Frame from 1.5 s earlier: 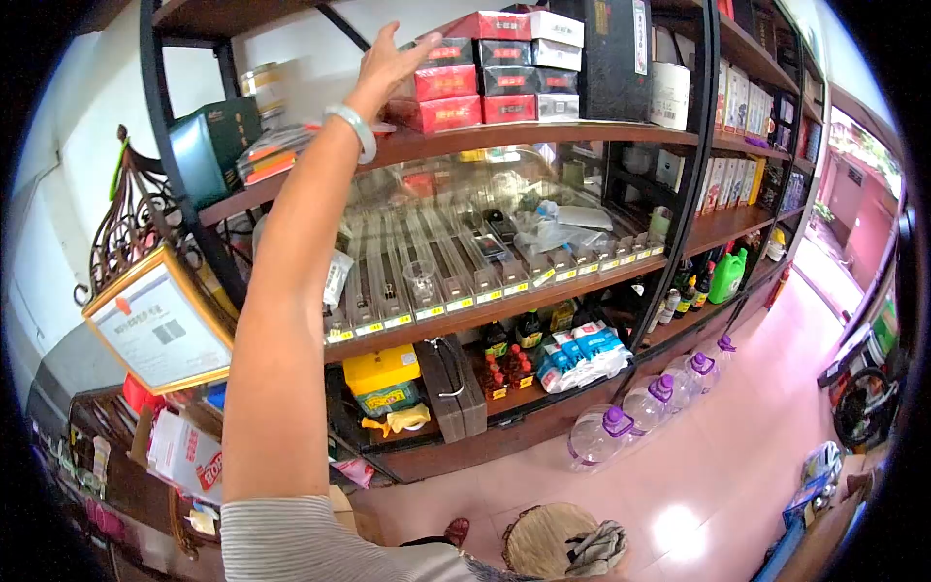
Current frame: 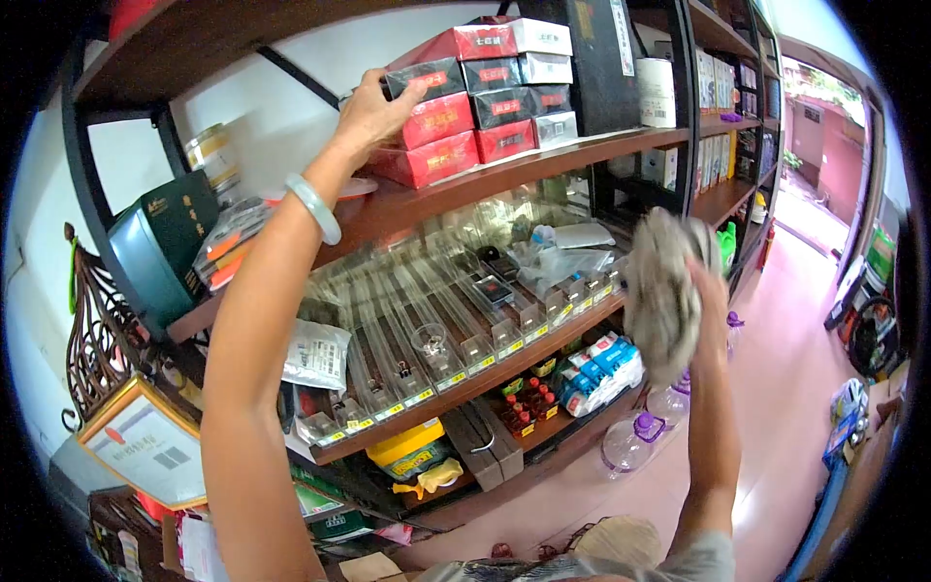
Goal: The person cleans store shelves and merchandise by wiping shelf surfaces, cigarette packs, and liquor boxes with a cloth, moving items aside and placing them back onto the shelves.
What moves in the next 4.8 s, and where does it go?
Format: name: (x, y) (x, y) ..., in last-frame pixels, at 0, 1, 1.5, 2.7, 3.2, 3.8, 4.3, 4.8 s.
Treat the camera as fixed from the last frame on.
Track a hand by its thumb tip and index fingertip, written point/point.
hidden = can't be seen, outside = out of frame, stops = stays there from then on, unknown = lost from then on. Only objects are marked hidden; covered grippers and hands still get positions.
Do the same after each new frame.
grey cleaning cloth: (663, 291) (610, 17) (610, 73) (633, 51) outside (609, 60) (597, 79) (625, 129)
right hand: (693, 262)/(675, 244) outside (593, 78)/(600, 46) (625, 11)/(641, 8) (563, 6)/outside (598, 59)/(601, 36) (595, 100)/(587, 73) (627, 132)/(598, 117)

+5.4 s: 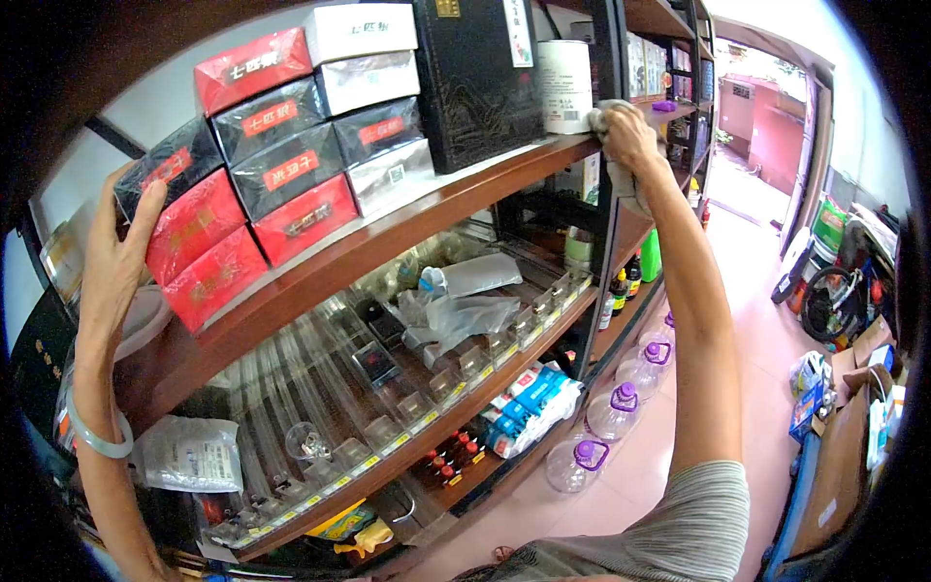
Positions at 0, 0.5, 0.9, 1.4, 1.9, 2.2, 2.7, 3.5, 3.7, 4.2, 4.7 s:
grey cleaning cloth: (623, 157) (600, 184) (487, 245) (262, 382) (139, 148) (153, 151) (185, 140) (82, 100) (160, 57) (223, 72) (195, 78)
black cigarette carton: (169, 169) (172, 161) (188, 163) (173, 170) (126, 212) (125, 219) (128, 215) (134, 194) (151, 193) (164, 190) (156, 192)
left hand: (151, 185)/(141, 168) (157, 186)/(146, 169) (157, 183)/(141, 192) (123, 192)/(127, 173) (137, 206)/(125, 195) (139, 208)/(126, 198) (135, 208)/(124, 196) (186, 77)/(176, 72) (213, 95)/(192, 82) (193, 106)/(191, 89) (203, 110)/(194, 95)
right hand: (617, 127)/(604, 110) (568, 135)/(558, 126) (448, 195)/(424, 177) (231, 313)/(180, 299) (82, 137)/(84, 107) (123, 181)/(131, 150) (165, 151)/(160, 158) unknown

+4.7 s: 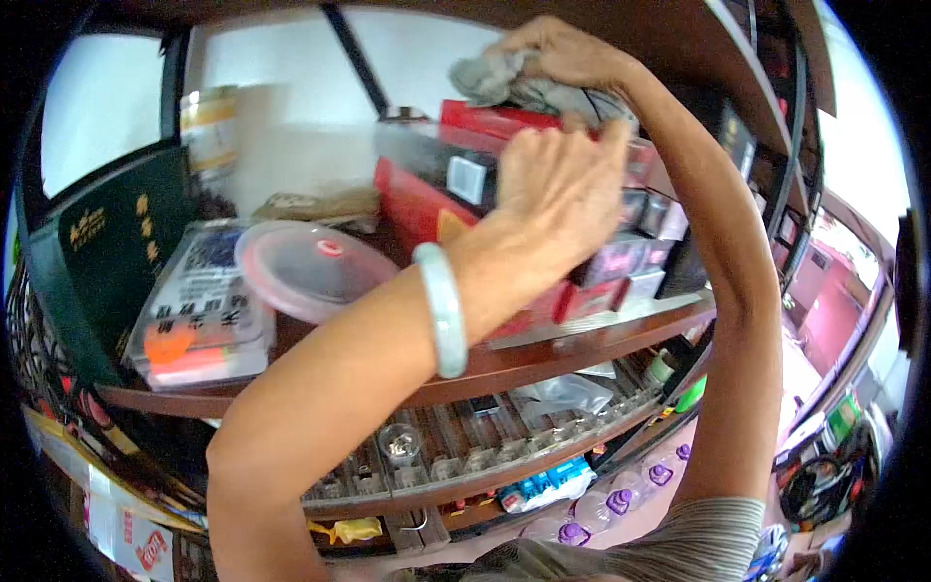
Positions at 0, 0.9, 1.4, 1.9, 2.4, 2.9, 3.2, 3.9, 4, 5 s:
grey cleaning cloth: (531, 87) (625, 124) (668, 132) (763, 347) (684, 391) (693, 361) (672, 349) (665, 351) (666, 353) (681, 373)
red cigarette carton: (495, 122) (495, 122) (495, 122) (495, 122) (495, 122) (596, 132) (588, 127) (616, 138) (608, 136) (627, 156)
black cigarette carton: (451, 167) (449, 166) (454, 165) (565, 196) (565, 210) stops
white cigarette carton: (681, 178) (681, 178) (681, 178) (681, 178) (681, 178) (681, 178) (681, 178) (681, 178) (681, 178) (697, 191)
left hand: (604, 171)/(594, 144) (609, 170)/(595, 142) (616, 171)/(599, 141) (569, 163)/(521, 119) (613, 184)/(604, 101) (624, 220)/(668, 135) (605, 216)/(631, 109) (643, 201)/(609, 124) (641, 193)/(605, 121) (729, 206)/(712, 161)
right hand: (516, 77)/(485, 65) (602, 109)/(598, 108) (656, 89)/(645, 73) (778, 275)/(781, 251) (694, 322)/(697, 272) (681, 317)/(662, 226) (659, 309)/(646, 223) (658, 302)/(640, 295) (659, 303)/(641, 286) (693, 332)/(695, 260)

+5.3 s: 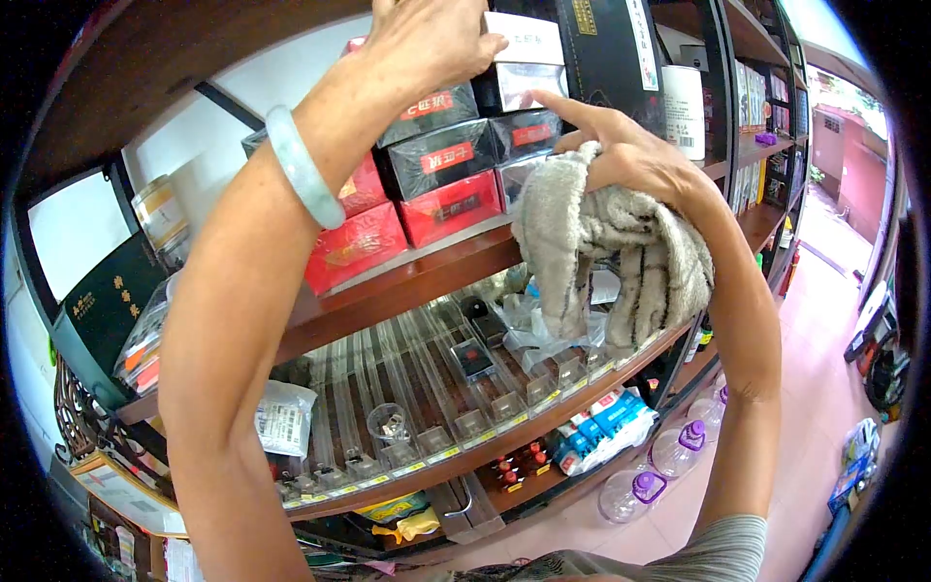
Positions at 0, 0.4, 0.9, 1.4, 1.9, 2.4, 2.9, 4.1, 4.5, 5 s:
grey cleaning cloth: (611, 247) (604, 251) (600, 260) (603, 268) (636, 432) outside outside hidden hidden hidden
black cigarette carton: (259, 144) (259, 144) (259, 144) (310, 139) (139, 287) hidden hidden hidden hidden hidden
left hand: (509, 36)/(491, 16) (492, 40)/(456, 29) (327, 81)/(299, 72) (313, 120)/(301, 117) (51, 233)/(108, 151) outside outside unknown
right hand: (571, 193)/(545, 104) (563, 199)/(530, 109) (588, 190)/(558, 145) (592, 187)/(570, 150) (653, 361)/(639, 344) (580, 556)/(562, 547) outside unknown

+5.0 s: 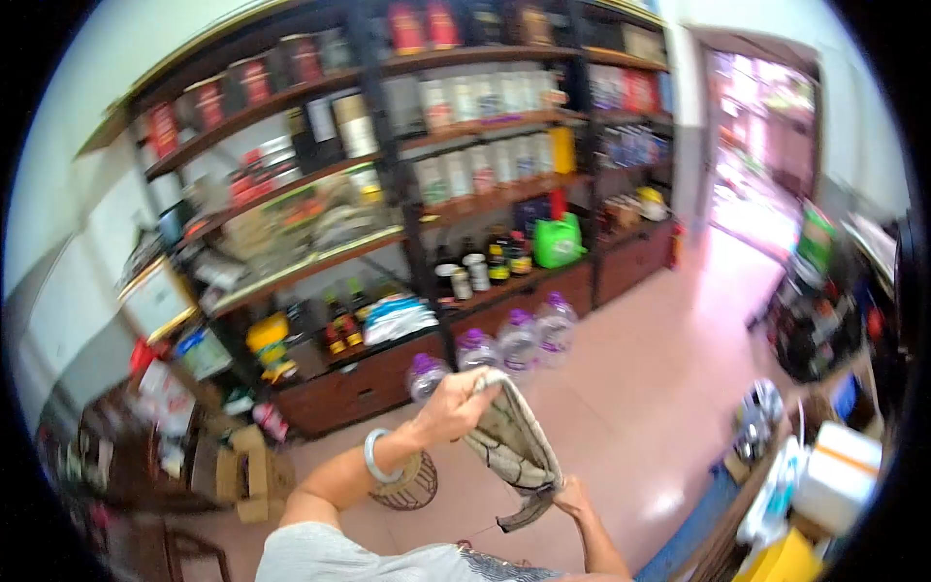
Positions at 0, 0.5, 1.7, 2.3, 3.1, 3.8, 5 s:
grey cleaning cloth: (516, 448) (447, 499) (332, 500) (302, 477) (278, 502) (299, 464) (264, 489)
left hand: (498, 388)/(502, 392) (370, 457)/(375, 467) (299, 495)/(314, 489) (280, 471)/(293, 469) (253, 496)/(265, 492) (269, 466)/(279, 465) (244, 488)/(254, 486)
right hand: (550, 492)/(551, 487) (505, 477)/(495, 479) (493, 512)/(497, 507) (461, 509)/(470, 508) (421, 491)/(430, 493) (469, 496)/(469, 497) (381, 417)/(387, 415)

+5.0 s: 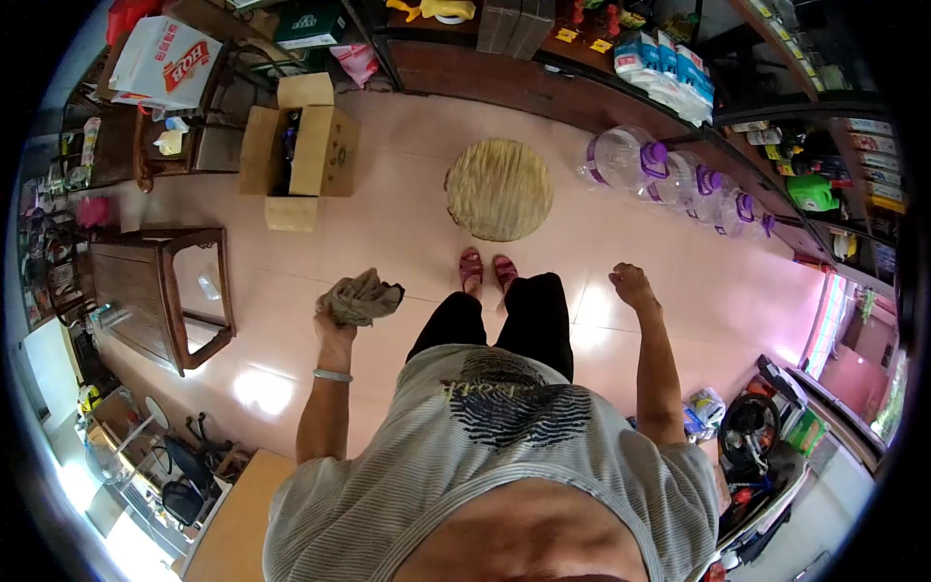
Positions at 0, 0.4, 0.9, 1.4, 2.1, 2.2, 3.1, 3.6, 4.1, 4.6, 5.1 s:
grey cleaning cloth: (361, 298) (366, 301) (393, 246) (438, 138) outside hidden hidden hidden hidden hidden hidden
left hand: (325, 299)/(339, 284) (325, 301)/(349, 288) (359, 227)/(376, 220) (417, 121)/(437, 115) unknown
right hand: (611, 275)/(616, 273) (607, 257)/(609, 253) unknown

